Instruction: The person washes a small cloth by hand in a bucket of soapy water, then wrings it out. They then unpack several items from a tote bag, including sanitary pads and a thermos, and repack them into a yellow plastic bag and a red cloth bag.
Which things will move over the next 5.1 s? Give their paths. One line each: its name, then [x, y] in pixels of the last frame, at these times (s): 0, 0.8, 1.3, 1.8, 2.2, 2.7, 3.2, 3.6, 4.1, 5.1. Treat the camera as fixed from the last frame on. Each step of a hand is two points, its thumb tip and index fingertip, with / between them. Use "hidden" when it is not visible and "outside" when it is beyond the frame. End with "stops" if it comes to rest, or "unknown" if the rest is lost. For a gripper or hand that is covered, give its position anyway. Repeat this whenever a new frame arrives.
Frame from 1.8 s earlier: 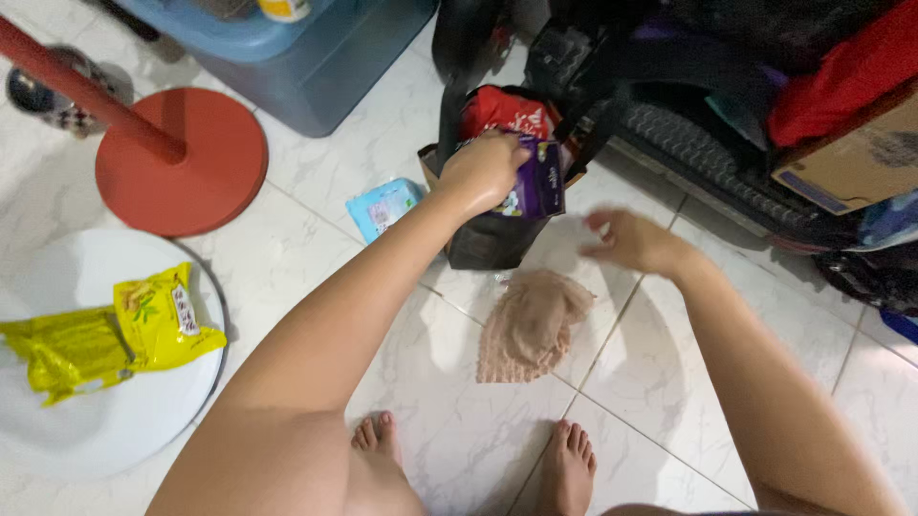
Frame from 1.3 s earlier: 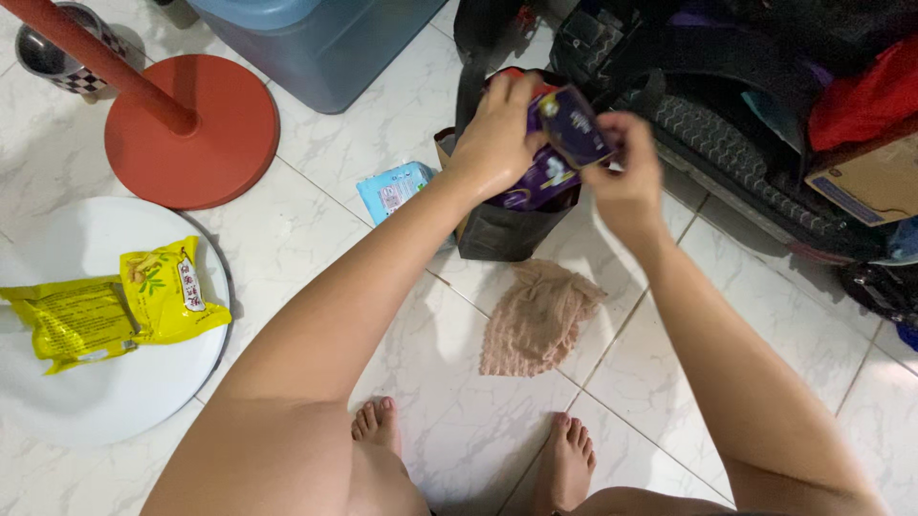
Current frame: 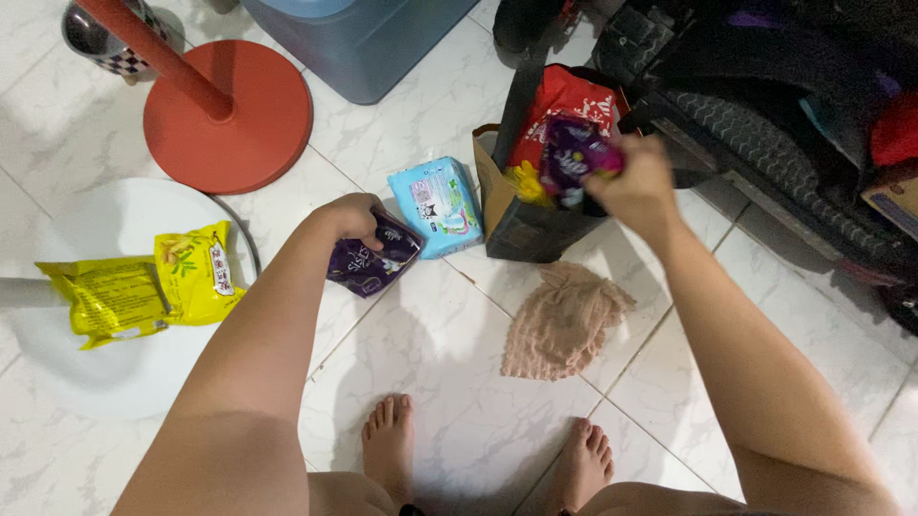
large purple sanitary pad pack: [373, 254] [377, 218] stops
small purple sanitary pad pack: [577, 155] [452, 292] [445, 285] stops
red cloth bag with white print: [571, 103] [571, 103] [553, 131] [674, 79] [881, 198] [711, 254] [702, 231] stops
yellow plastic bag: [528, 183] [528, 183] [528, 183] [528, 183] [528, 183] [528, 183] [528, 183] [531, 204] [588, 155] [640, 327]
brown and black tote bag: [548, 183] [548, 183] [550, 185] [545, 185] [564, 169] [575, 163] [566, 166] [567, 163] [564, 218] [586, 193]
left hand: [378, 248]/[382, 215] [530, 134]/[496, 57] [510, 103]/[499, 82] [489, 82]/[477, 67] [540, 93]/[509, 35] [537, 109]/[520, 31] [512, 129]/[527, 105] [513, 184]/[520, 176] [491, 204]/[506, 176] [494, 244]/[539, 159]
right hand: [589, 177]/[605, 147] [473, 285]/[472, 254] [560, 147]/[612, 92] [776, 68]/[787, 44] outside [732, 266]/[751, 244] [571, 190]/[562, 160] [543, 235]/[552, 180] [634, 174]/[644, 136] [664, 342]/[654, 309]

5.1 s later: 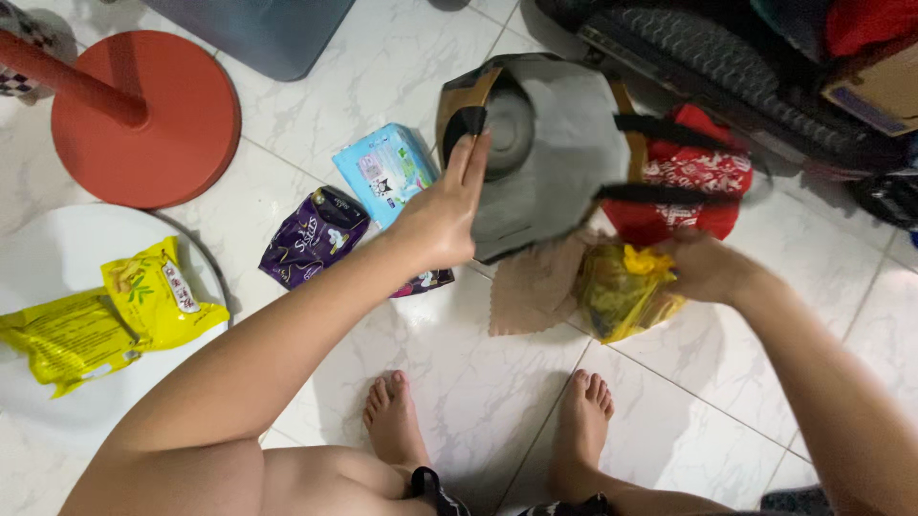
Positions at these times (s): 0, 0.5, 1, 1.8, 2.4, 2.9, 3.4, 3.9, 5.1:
yellow plastic bag: [627, 290] [590, 288] stops
brown and black tote bag: [542, 158] [515, 171] [518, 181] [523, 181] [510, 181] [506, 177] [502, 172] [486, 165] [488, 167]
round metal bowl: [505, 129] [505, 129] [505, 129] [489, 136] [494, 140] [488, 150] [475, 180] [458, 150] [479, 172]
left hand: [455, 235]/[481, 133] [442, 249]/[454, 154] [441, 250]/[448, 153] [438, 242]/[448, 148] [425, 243]/[441, 148] [426, 243]/[443, 150] [428, 238]/[444, 145] [403, 226]/[407, 131] [409, 238]/[412, 142]
right hand: [661, 291]/[646, 256] [500, 240]/[501, 231] [497, 238]/[499, 233] [465, 191]/[512, 133] [510, 145]/[515, 114] [511, 155]/[526, 128] [503, 188]/[522, 165] [493, 180]/[490, 173] [457, 244]/[460, 238]

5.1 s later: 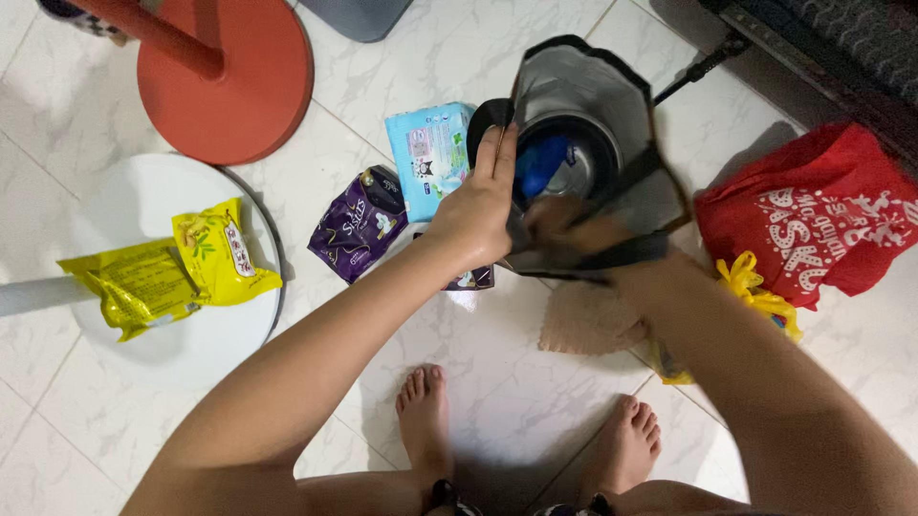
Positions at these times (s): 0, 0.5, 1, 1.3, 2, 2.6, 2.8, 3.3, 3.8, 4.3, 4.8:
yellow plastic bag: [724, 315] [724, 315] [724, 315] [724, 315] [714, 311] [451, 369] [385, 357] [363, 348] [344, 350] [350, 336] [352, 334]
brown and black tote bag: [585, 158] [588, 154] [576, 152] [594, 125] [623, 104] stops
clear plastic bag: hidden [557, 171] [582, 198] [582, 198] [582, 198] [582, 198] [582, 198] hidden hidden hidden hidden
left hand: [489, 233]/[508, 127] [484, 221]/[500, 117] [491, 202]/[496, 97] [508, 174]/[501, 69] [564, 127]/[575, 100] [398, 293]/[399, 279] [355, 360]/[358, 342] [343, 349]/[323, 320] [358, 308]/[354, 293] [361, 283]/[359, 277] [355, 291]/[349, 274]
right hand: [532, 235]/[535, 228] [591, 182]/[587, 154] [687, 188]/[675, 174] [726, 109]/[687, 80] [744, 340]/[741, 253] [474, 387]/[447, 315] [408, 378]/[391, 307] [385, 323]/[356, 292] [370, 302]/[365, 288] [359, 294]/[359, 274] [366, 294]/[363, 279]

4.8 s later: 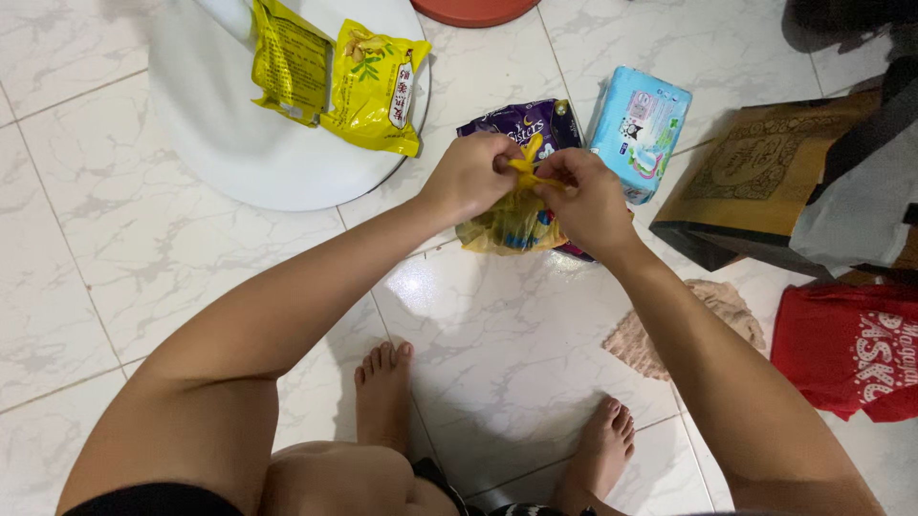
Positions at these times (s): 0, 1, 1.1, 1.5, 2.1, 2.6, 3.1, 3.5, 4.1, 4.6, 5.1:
yellow plastic bag: [514, 214] [520, 213] [519, 215] [516, 220] [518, 216] [520, 218] [522, 214] [524, 211] [539, 213] [534, 206] [525, 205]
left hand: [509, 178]/[511, 159] [525, 175]/[519, 135] [524, 180]/[518, 136] [516, 177]/[519, 122] [521, 166]/[515, 166] [517, 172]/[520, 153] [525, 162]/[518, 152] [516, 166]/[511, 159] [532, 171]/[548, 137] [521, 148]/[524, 132] [519, 148]/[507, 108]
right hand: [538, 187]/[546, 172] [531, 186]/[549, 165] [532, 183]/[546, 164] [541, 187]/[540, 173] [537, 178]/[546, 162] [543, 184]/[544, 173] [539, 173]/[552, 154] [555, 165]/[556, 151] [565, 153]/[563, 149] [566, 154]/[570, 149] [540, 163]/[555, 146]

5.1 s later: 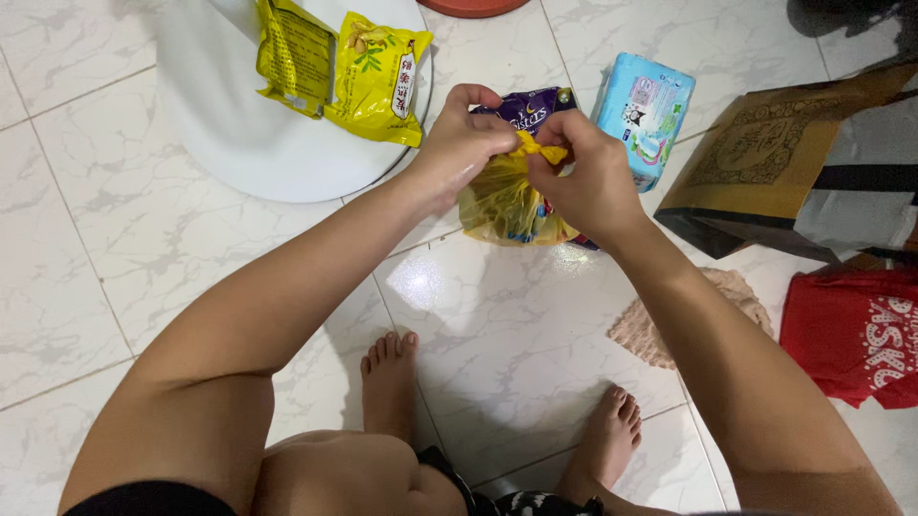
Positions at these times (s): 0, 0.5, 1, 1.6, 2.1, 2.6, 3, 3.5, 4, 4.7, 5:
yellow plastic bag: [514, 198] [518, 201] [517, 202] [530, 165] [526, 182] [526, 195] [520, 208] [516, 219] [528, 205] [512, 193] [511, 204]
left hand: [508, 143]/[496, 104] [509, 145]/[501, 102] [533, 150]/[525, 128] [451, 113]/[451, 97] [492, 159]/[475, 139] [508, 181]/[507, 150] [501, 159]/[505, 135] [485, 171]/[504, 181] [516, 156]/[486, 140] [501, 146]/[491, 45] [475, 179]/[450, 89]
right hand: [529, 157]/[543, 139] [557, 144]/[567, 137] [535, 180]/[532, 146] [647, 137]/[637, 111] [603, 137]/[592, 130] [608, 133]/[605, 92] [568, 216]/[572, 195] [566, 256]/[566, 243] [615, 242]/[616, 128] [588, 258]/[582, 231] [557, 230]/[559, 193]

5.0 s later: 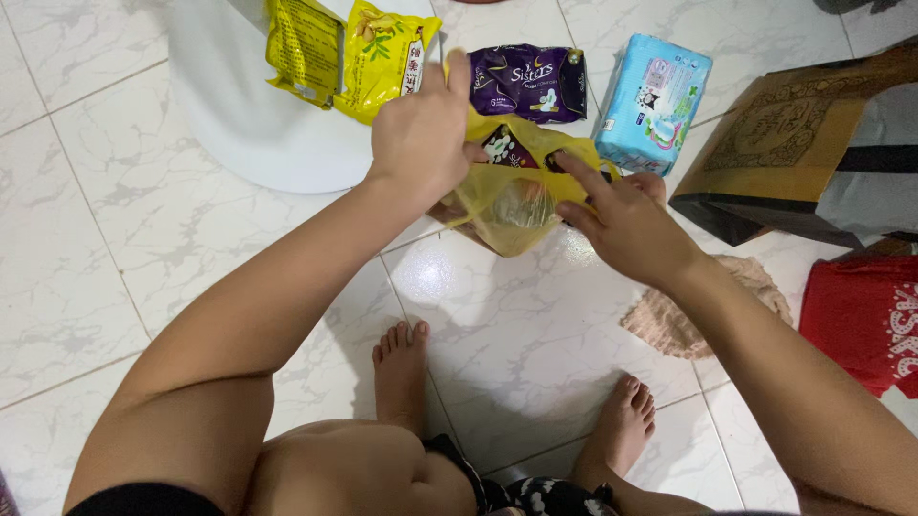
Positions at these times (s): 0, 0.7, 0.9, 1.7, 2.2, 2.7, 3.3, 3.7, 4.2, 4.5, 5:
yellow plastic bag: [514, 186] [523, 156] [561, 131] [576, 157] [536, 184] [536, 179] [562, 180] [559, 182] [574, 185] [575, 173] [542, 193]
left hand: [476, 161]/[448, 67] [448, 87]/[428, 57] [431, 96]/[446, 47] [459, 165]/[482, 134] [452, 184]/[503, 107] [475, 205]/[522, 104] [506, 224]/[550, 135] [493, 234]/[534, 148] [473, 214]/[530, 129] [463, 217]/[523, 133] [460, 212]/[508, 124]
right hand: [562, 213]/[564, 174] [650, 176]/[636, 125] [683, 182]/[675, 118] [651, 203]/[639, 146] [669, 200]/[671, 192] [514, 253]/[507, 230] [547, 268]/[534, 236] [499, 220]/[496, 178] [509, 230]/[482, 198] [514, 236]/[482, 225] [470, 240]/[443, 207]

